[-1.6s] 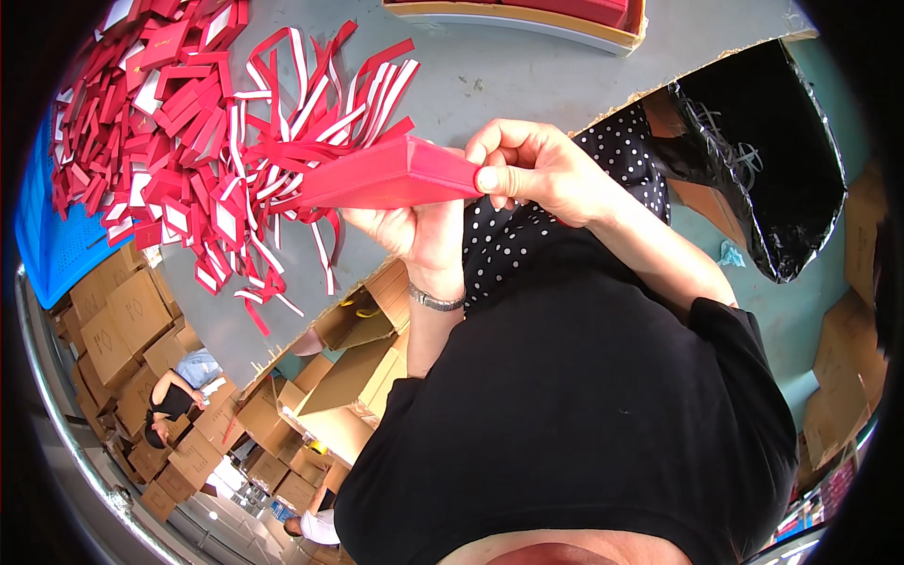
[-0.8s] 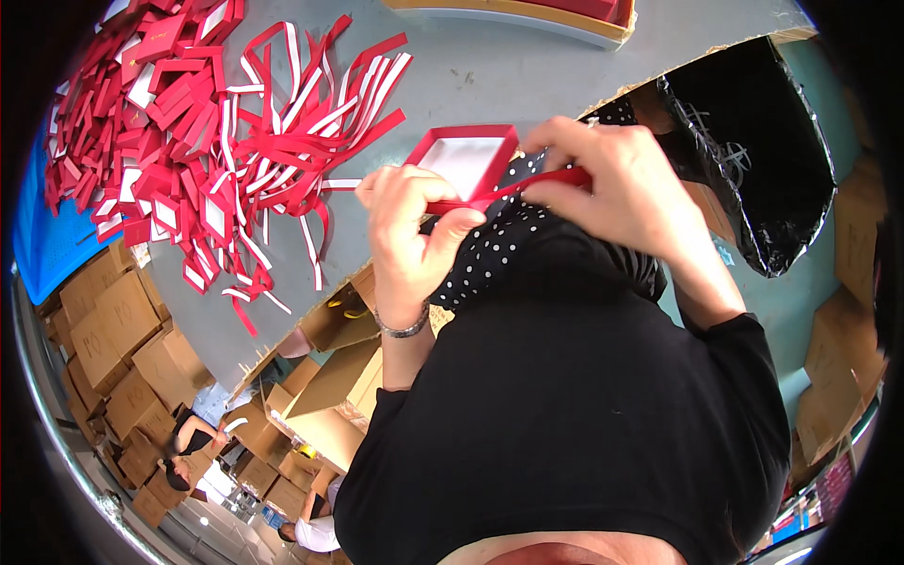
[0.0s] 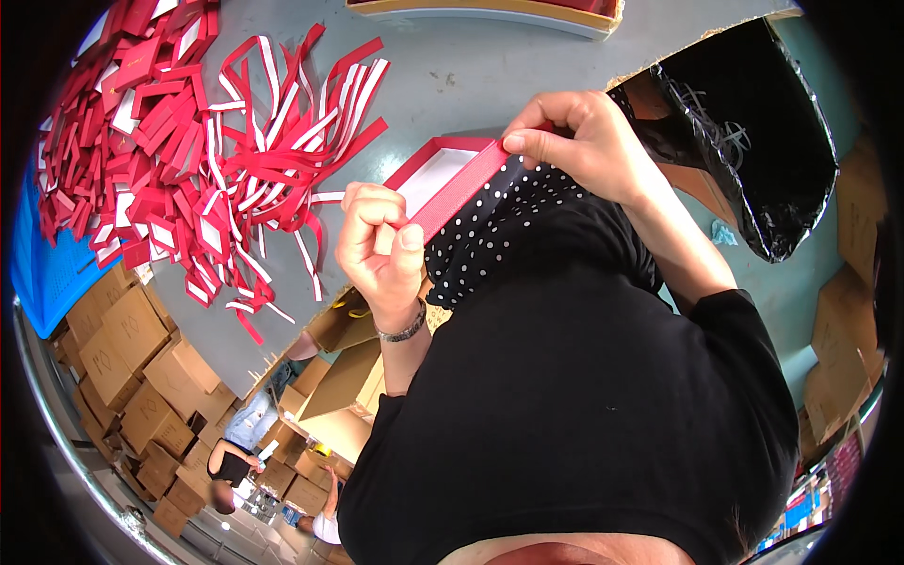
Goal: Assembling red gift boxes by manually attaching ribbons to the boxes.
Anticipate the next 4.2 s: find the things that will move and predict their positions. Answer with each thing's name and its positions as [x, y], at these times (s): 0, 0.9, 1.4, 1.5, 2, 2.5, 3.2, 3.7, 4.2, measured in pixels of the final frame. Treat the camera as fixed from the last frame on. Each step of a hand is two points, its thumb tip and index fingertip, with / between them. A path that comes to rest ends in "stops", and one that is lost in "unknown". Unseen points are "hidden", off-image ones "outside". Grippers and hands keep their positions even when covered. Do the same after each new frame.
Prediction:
red gift box lid: [442, 184] [451, 184] [431, 173] [448, 188] [481, 187] [481, 195] hidden hidden hidden
red ribbon strip: [460, 191] [463, 195] [439, 186] [455, 207] [481, 190] [482, 198] hidden hidden hidden
left hand: [429, 226]/[401, 222] [422, 231]/[399, 226] [405, 221]/[392, 228] [388, 222]/[385, 227] [420, 216]/[444, 205] [472, 181]/[455, 211] [455, 134]/[436, 123] [452, 134]/[441, 127] [336, 78]/[330, 76]
right hand: [508, 142]/[512, 143] [520, 144]/[524, 142] [505, 172]/[471, 118] [544, 80]/[507, 51] [509, 104]/[530, 152] [498, 153]/[516, 174] unknown

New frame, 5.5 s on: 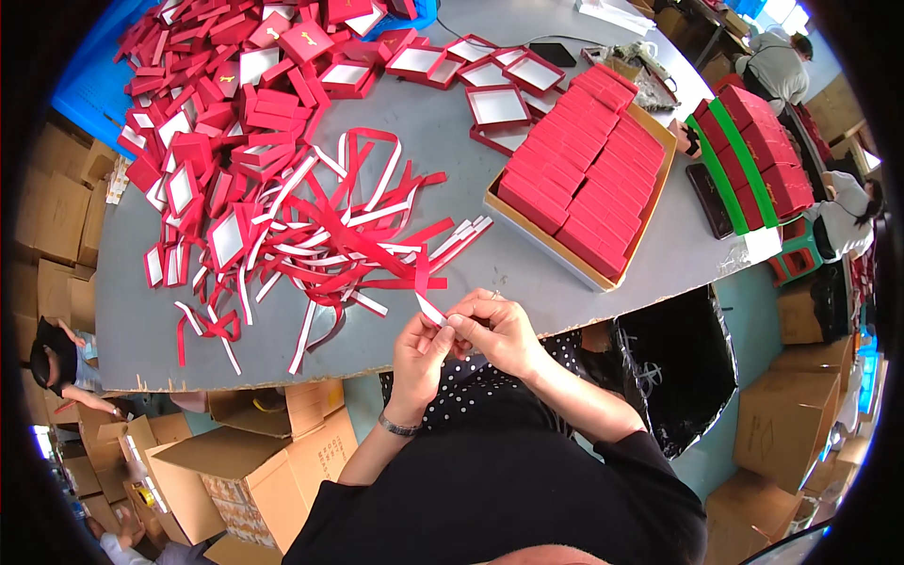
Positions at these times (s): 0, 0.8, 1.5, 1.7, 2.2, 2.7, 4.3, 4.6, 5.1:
red ribbon strip: [422, 282] [445, 272] [444, 282] [454, 285] [449, 296] [464, 292] [543, 369] [533, 356] [523, 357]
red gift box lid: [497, 107] [497, 107] [497, 107] [497, 107] [497, 107] [497, 107] [497, 107] [417, 203] [404, 244]
red gift box lid: [534, 73] [503, 90] hidden hidden hidden hidden [415, 141] stops
red gift box lid: [487, 75] [469, 93] hidden hidden hidden hidden [452, 176] stops
left hand: [448, 326]/[449, 323] [444, 325]/[433, 326] [447, 332]/[447, 332] [448, 342]/[454, 338] [462, 341]/[469, 343] [478, 336]/[484, 337] [526, 365]/[524, 365] [453, 241]/[445, 228] [351, 257]/[374, 238]
right hand: [455, 318]/[449, 322] [461, 72]/[481, 68] [448, 319]/[456, 322] [459, 310]/[463, 318] [483, 328]/[485, 317] [498, 346]/[497, 332] [559, 345]/[570, 316] [541, 319]/[540, 317] [524, 312]/[518, 314]

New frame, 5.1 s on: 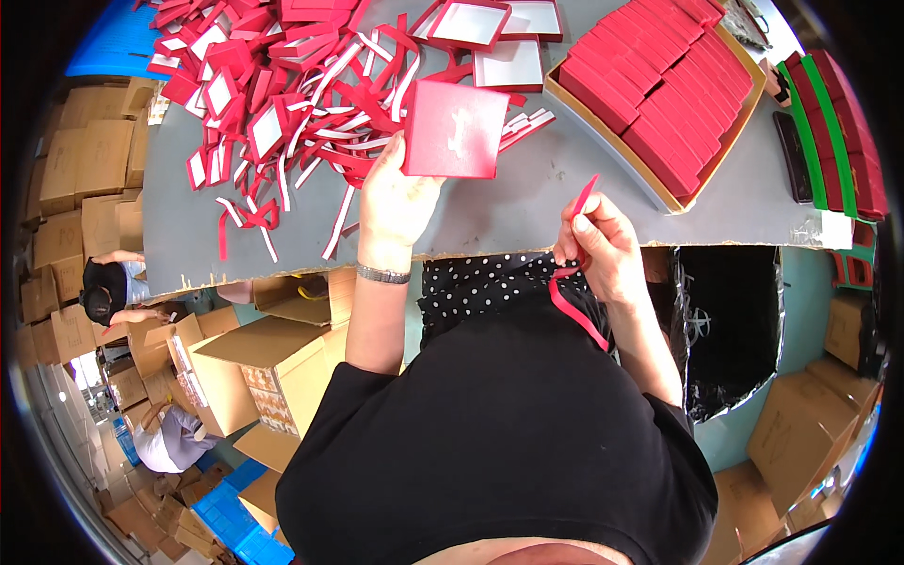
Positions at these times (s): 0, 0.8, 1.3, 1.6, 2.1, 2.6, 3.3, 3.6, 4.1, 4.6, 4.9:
red ribbon strip: [568, 268] [557, 298] [558, 303] [583, 293] [540, 289] [539, 293] [564, 292] [552, 278] [550, 275] [572, 289] [534, 279]
red gift box lid: [455, 130] [498, 252] [535, 287] [526, 280] [519, 292] [520, 296] [508, 291] [475, 280] [445, 270] [462, 273] [460, 265]
left hand: [387, 138]/[415, 119] [486, 254]/[494, 220] [543, 314]/[525, 291] [517, 298]/[510, 289] [513, 283]/[517, 294] [515, 284]/[515, 298] [507, 295]/[497, 296] [473, 294]/[462, 295] [438, 285]/[426, 284] [444, 288]/[426, 285] [401, 264]/[403, 265]
right hand: [576, 217]/[569, 218] [523, 267]/[524, 240] [561, 264]/[554, 267] [631, 260]/[628, 259] [554, 289]/[573, 289] [551, 293]/[571, 289] [576, 287]/[573, 264] [583, 282]/[560, 263] [608, 268]/[606, 282] [643, 285]/[658, 295] [578, 281]/[579, 287]

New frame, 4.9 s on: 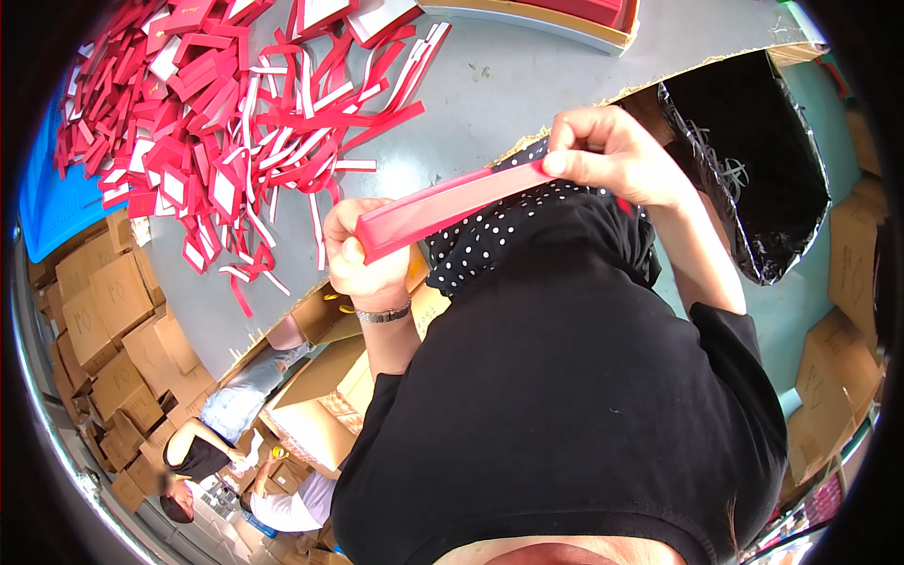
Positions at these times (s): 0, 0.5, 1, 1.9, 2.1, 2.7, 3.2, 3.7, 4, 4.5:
red ribbon strip: [494, 186] [511, 158] [482, 157] [470, 156] [473, 160] [477, 142] [470, 146] [453, 163] [442, 155] [414, 157]
red gift box lid: [424, 212] [432, 199] [413, 192] [388, 188] [397, 186] [405, 182] [395, 173] [370, 181] [366, 173] [361, 162]
left hand: [348, 241]/[360, 241] [359, 221]/[366, 228] [325, 227]/[341, 200] [292, 220]/[337, 200] [291, 220]/[338, 200] [303, 213]/[347, 196] [311, 194]/[347, 188] [295, 212]/[324, 192] [296, 202]/[329, 186] [303, 206]/[317, 159]
right hand: [545, 164]/[557, 173] [568, 118]/[594, 141] [511, 143]/[530, 157] [513, 135]/[527, 146] [507, 148]/[527, 156] [532, 100]/[553, 120] [490, 137]/[513, 159] [494, 167]/[490, 159] [476, 150]/[483, 154] [452, 152]/[448, 145]

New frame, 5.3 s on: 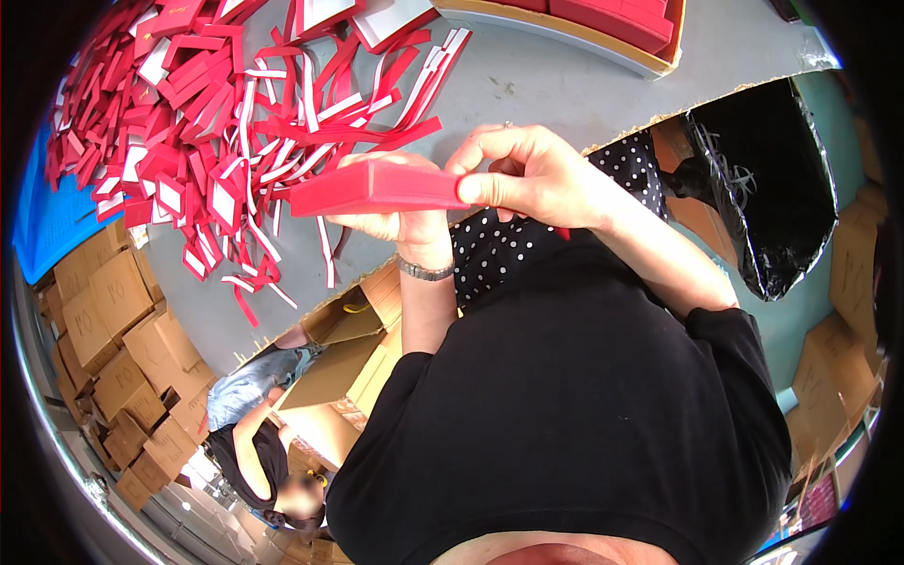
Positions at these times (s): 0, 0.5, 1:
red ribbon strip: [417, 189] [490, 163] [511, 187]
red gift box lid: [376, 188] [465, 121] [472, 169]
left hand: [315, 222]/[328, 182] [503, 187]/[446, 121] [476, 209]/[444, 201]
right hand: [458, 193]/[458, 188] [518, 156]/[531, 147] [599, 115]/[570, 137]

